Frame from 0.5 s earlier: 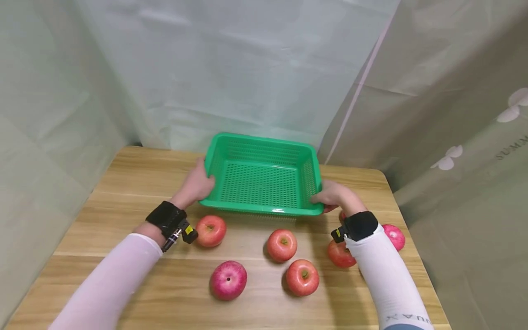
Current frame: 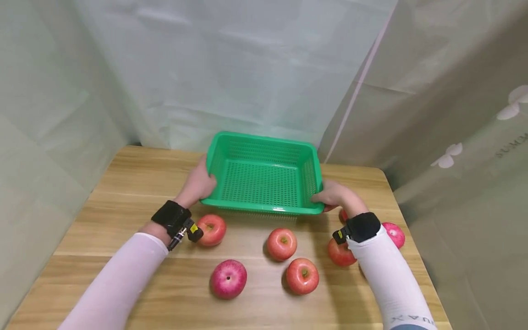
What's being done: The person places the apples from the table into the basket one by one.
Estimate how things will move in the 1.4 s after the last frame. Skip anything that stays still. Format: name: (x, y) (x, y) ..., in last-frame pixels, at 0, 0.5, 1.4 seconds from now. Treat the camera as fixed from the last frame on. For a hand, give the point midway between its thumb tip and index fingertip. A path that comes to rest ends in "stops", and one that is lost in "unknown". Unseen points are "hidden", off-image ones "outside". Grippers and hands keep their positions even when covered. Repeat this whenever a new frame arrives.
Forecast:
right hand: (305, 199) (326, 188) (335, 207)

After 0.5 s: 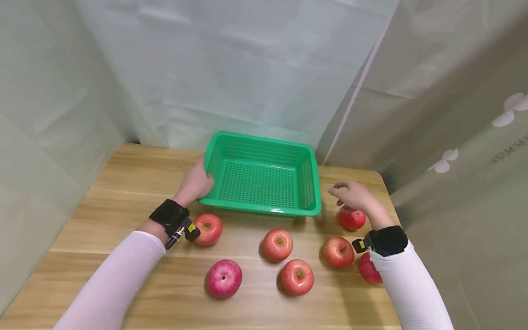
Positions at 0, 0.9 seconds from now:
right hand: (323, 190) (332, 209)

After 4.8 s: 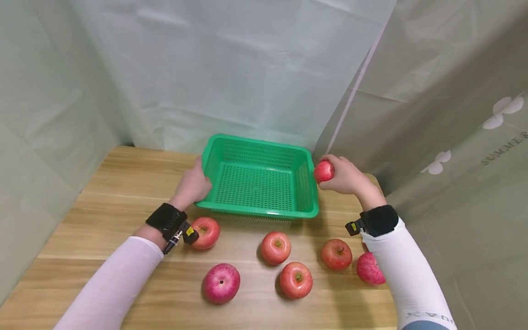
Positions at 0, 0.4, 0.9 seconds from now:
red apple: (326, 173) (311, 171) (296, 175)
right hand: (312, 174) (296, 171) (283, 175)

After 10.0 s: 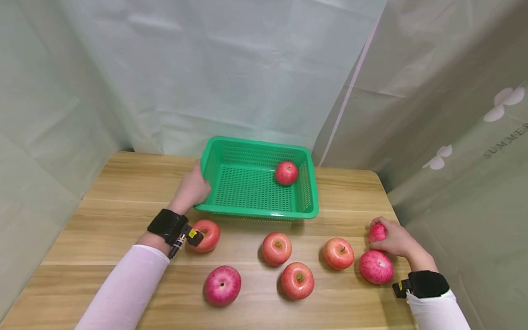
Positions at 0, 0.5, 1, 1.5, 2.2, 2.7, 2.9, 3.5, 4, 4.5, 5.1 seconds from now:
dark pink apple: (380, 237) (380, 236) (381, 235) (378, 216) (351, 192) (306, 185) (296, 186) (289, 197) stops
right hand: (363, 239) (363, 238) (363, 236) (360, 218) (334, 192) (289, 186) (280, 188) (271, 205) (269, 205) (267, 204) (265, 202)

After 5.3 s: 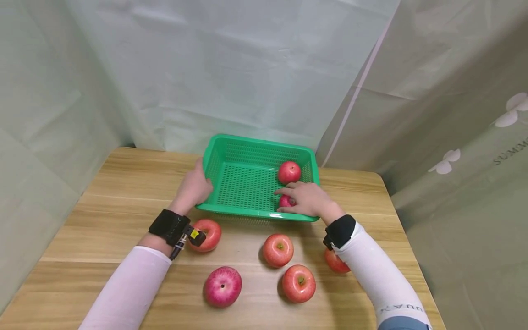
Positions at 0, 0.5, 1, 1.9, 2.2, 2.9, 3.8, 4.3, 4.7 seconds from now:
right hand: (267, 203) (267, 200) (268, 194) (286, 189) (298, 195) (323, 210) (353, 250) (353, 268) (354, 276)

